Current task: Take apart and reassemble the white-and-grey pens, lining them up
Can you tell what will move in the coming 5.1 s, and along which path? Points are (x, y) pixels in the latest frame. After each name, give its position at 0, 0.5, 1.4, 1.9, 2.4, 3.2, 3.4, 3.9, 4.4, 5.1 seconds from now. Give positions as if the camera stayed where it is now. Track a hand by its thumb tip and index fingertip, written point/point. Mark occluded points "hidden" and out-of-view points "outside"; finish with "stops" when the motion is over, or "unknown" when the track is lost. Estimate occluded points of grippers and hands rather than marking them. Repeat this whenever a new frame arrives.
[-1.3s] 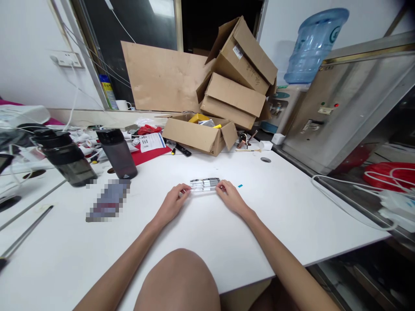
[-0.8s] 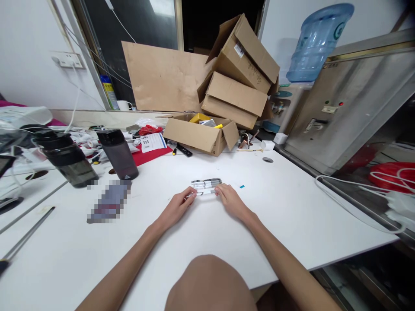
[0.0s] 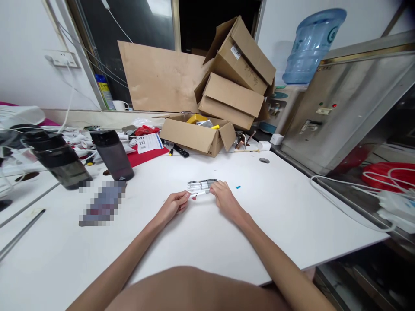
left hand: (192, 194)/(192, 202) (192, 194)/(194, 202) (193, 191)/(195, 196) (195, 190)/(195, 196) (196, 189)/(196, 199) (196, 192)/(196, 195) (195, 192)/(196, 196) stops
right hand: (213, 189)/(211, 197) (214, 189)/(211, 197) (212, 189)/(209, 192) (212, 187)/(210, 193) (215, 186)/(214, 195) (218, 189)/(218, 199) (218, 188)/(218, 198) (214, 191)/(212, 190) stops

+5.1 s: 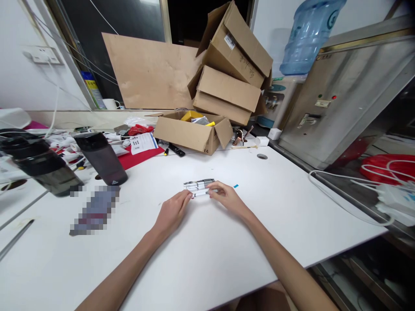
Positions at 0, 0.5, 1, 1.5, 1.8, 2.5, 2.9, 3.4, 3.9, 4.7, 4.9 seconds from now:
grey pen grip with ink refill: hidden hidden hidden (221, 181) (222, 182) (214, 189) (222, 183) (217, 180) stops
right hand: (210, 192)/(206, 189) (211, 190)/(208, 190) (211, 191)/(209, 188) (222, 179)/(219, 178) (224, 178)/(222, 180) (214, 187)/(213, 196) (226, 178)/(228, 189) (221, 180)/(219, 184) (220, 181)/(217, 182) (222, 181)/(220, 180) (223, 180)/(220, 179)

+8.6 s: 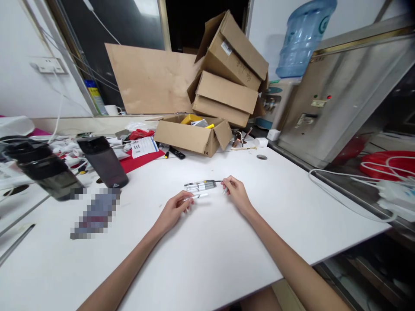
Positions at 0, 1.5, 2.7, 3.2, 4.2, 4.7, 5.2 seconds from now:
white-and-grey pen: (196, 196) (200, 190) (201, 190) (203, 191) (202, 195) (202, 195) (194, 196)
left hand: (193, 198)/(195, 198) (192, 194)/(193, 193) (194, 195)/(195, 194) (196, 197)/(197, 197) (194, 197)/(196, 198) (194, 198)/(195, 199) (186, 190)/(190, 190)
right hand: (224, 177)/(224, 184) (216, 188)/(214, 187) (215, 188)/(214, 185) (213, 189)/(214, 186) (214, 188)/(212, 187) (216, 187)/(212, 187) (206, 198)/(206, 198)

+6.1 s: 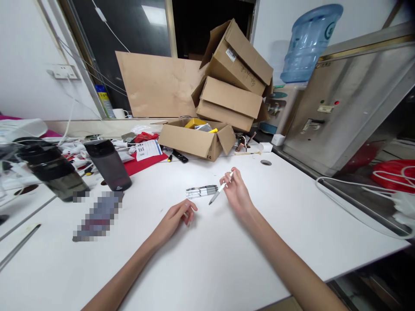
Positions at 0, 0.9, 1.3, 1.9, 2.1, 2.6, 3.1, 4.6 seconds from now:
white-and-grey pen: (221, 187) (230, 187) (232, 186) (233, 187) (233, 186) (234, 186) (230, 185) (201, 217)
left hand: (189, 201)/(197, 212) (188, 203)/(193, 212) (189, 204)/(194, 213) (190, 204)/(195, 213) (190, 204)/(195, 213) (189, 204)/(195, 213) (190, 205)/(194, 211) (191, 223)/(194, 220)
right hand: (234, 169)/(235, 173) (244, 173)/(244, 173) (247, 172)/(248, 173) (248, 172)/(249, 173) (249, 173)/(250, 173) (249, 173)/(250, 174) (237, 172)/(238, 169) (217, 215)/(216, 216)

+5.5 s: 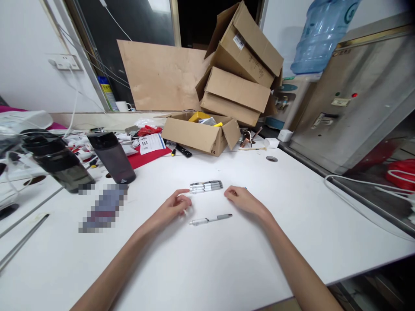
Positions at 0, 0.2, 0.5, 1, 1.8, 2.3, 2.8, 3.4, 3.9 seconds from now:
white-and-grey pen: (207, 190) (207, 190) (207, 190) (208, 190) (205, 197) stops
left hand: (190, 200)/(192, 192) (189, 198)/(189, 191) (190, 199)/(190, 192) (194, 197)/(195, 193) (193, 198)/(197, 200) (192, 196)/(193, 209) (194, 198)/(188, 212) (192, 195)/(189, 211) (198, 200)/(204, 194)
right hand: (228, 194)/(226, 198) (229, 192)/(224, 189) (227, 192)/(221, 189) (221, 185)/(222, 189) (215, 195)/(217, 204) (212, 195)/(210, 202) (212, 197)/(211, 205) (215, 191)/(213, 200) (213, 194)/(212, 198)

